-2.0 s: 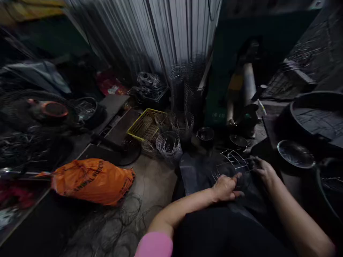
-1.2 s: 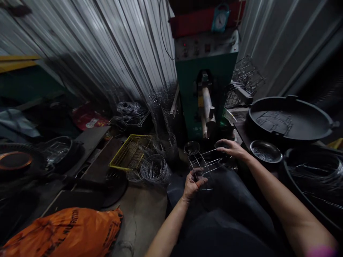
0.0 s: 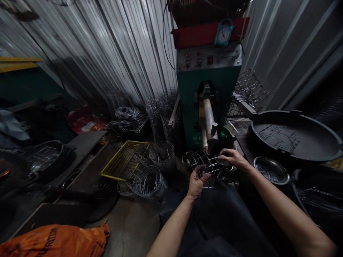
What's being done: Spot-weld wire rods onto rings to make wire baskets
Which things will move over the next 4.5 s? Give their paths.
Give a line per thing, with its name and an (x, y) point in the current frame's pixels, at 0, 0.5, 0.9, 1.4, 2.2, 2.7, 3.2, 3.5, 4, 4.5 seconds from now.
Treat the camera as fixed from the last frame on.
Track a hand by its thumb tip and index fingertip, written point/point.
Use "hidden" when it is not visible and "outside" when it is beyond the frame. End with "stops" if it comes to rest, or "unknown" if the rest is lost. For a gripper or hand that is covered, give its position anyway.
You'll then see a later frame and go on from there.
round wire basket with handle: (204, 166) (205, 161) (205, 161) (207, 162) (206, 161) (206, 160) (207, 161) (204, 169) (209, 207) (203, 248)
left hand: (210, 175)/(205, 167) (210, 168)/(205, 161) (209, 168)/(205, 161) (208, 167)/(205, 160) (206, 164)/(203, 158) (206, 159)/(203, 155) (205, 158)/(203, 154) (198, 167)/(197, 162) (176, 189)/(172, 179) (190, 184)/(192, 169)
right hand: (218, 157)/(221, 158) (217, 151)/(220, 153) (217, 151)/(220, 152) (222, 157)/(220, 156) (218, 155)/(221, 156) (217, 151)/(220, 153) (217, 152)/(219, 152) (227, 157)/(227, 150) (211, 187)/(212, 180) (209, 194)/(204, 178)

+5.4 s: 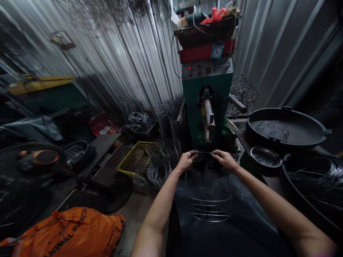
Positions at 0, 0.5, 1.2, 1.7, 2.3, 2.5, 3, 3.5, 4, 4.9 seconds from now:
round wire basket with handle: (209, 200) (214, 186) (215, 175) (215, 174) (214, 173) (215, 173) (215, 175) (215, 175) (214, 175) (204, 176)
short wire piece: hidden hidden hidden hidden hidden hidden hidden hidden (252, 163) (215, 158)
left hand: (198, 155)/(200, 153) (203, 151)/(207, 148) (204, 145)/(207, 143) (204, 145)/(207, 144) (204, 144)/(207, 143) (205, 144)/(207, 142) (191, 179)/(200, 193) (196, 181)/(197, 181) (196, 179)/(198, 180) (205, 185)/(202, 185)
right hand: (212, 155)/(211, 156) (216, 152)/(211, 149) (216, 144)/(213, 144) (216, 144)/(213, 144) (216, 144)/(214, 145) (216, 143)/(215, 145) (252, 150)/(251, 152) unknown

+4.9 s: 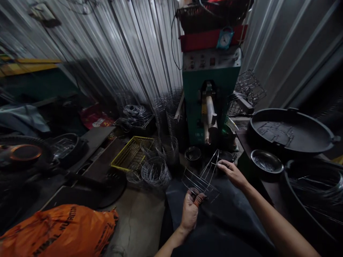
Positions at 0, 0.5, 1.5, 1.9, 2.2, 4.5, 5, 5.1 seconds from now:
round wire basket with handle: (201, 183) (201, 179) (200, 161) (200, 161) (200, 161) (200, 177) (200, 183) (199, 183)
short wire piece: (215, 164) (213, 159) (212, 145) (212, 145) (212, 145) hidden hidden hidden
short wire piece: hidden hidden hidden hidden hidden hidden (257, 156) (244, 163)
left hand: (202, 194)/(198, 194) (201, 185)/(197, 186) (200, 167)/(197, 168) (201, 166)/(197, 168) (201, 164)/(197, 166) (198, 175)/(194, 174) (203, 188)/(199, 185) (201, 185)/(197, 183)
right hand: (217, 164)/(217, 169) (215, 160)/(215, 164) (214, 147)/(214, 150) (215, 146)/(215, 149) (214, 145)/(214, 148) (260, 162)/(262, 164) (256, 157)/(258, 159) (244, 164)/(244, 164)

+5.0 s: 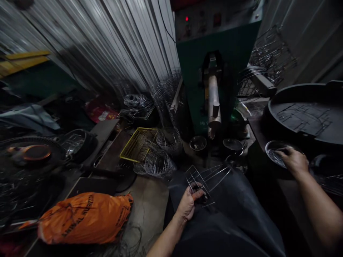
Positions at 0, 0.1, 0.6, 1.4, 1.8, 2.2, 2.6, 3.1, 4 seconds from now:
round wire basket with handle: (201, 184) (200, 184) (193, 180) (199, 178) (199, 174) (200, 169) (200, 162) (200, 155) (201, 158)
short wire piece: (274, 151) (257, 160) (242, 160) (215, 161) (215, 155) (216, 150) (215, 144) (215, 139) hidden
left hand: (204, 191)/(200, 186) (201, 188)/(198, 184) (194, 185)/(192, 180) (198, 183)/(196, 180) (198, 179)/(196, 177) (199, 173)/(198, 171) (199, 165)/(197, 163) (199, 159)/(197, 157) (199, 158)/(197, 157)
right hand: (274, 152)/(276, 154) (257, 162)/(256, 161) (241, 184)/(243, 187) (218, 161)/(217, 166) (217, 156)/(217, 161) (218, 150)/(219, 156) (218, 144)/(219, 150) (217, 139)/(219, 145) (220, 138)/(219, 138)

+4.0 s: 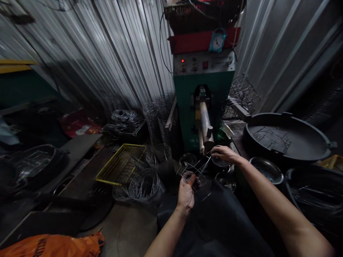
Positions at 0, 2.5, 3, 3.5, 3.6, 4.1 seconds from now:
round wire basket: hidden hidden (137, 186) (139, 184) (148, 189) (197, 201)

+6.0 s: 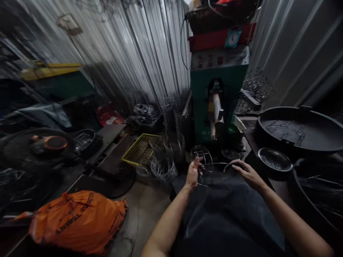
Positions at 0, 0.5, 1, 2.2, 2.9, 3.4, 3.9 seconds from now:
round wire basket: (203, 167) (204, 165) (202, 165) (205, 155) (209, 148) stops
U-shaped wire handle: (221, 165) (213, 175) (214, 176) (220, 158) (224, 149) stops
left hand: (199, 158)/(204, 158) (208, 169)/(205, 163) (209, 170)/(207, 165) (208, 156)/(205, 152) (212, 148)/(209, 145) (212, 145)/(209, 143) (212, 144)/(209, 142)
right hand: (233, 166)/(231, 166) (217, 174)/(216, 175) (219, 174)/(220, 177) (224, 149)/(223, 150) (227, 141)/(226, 143) stops

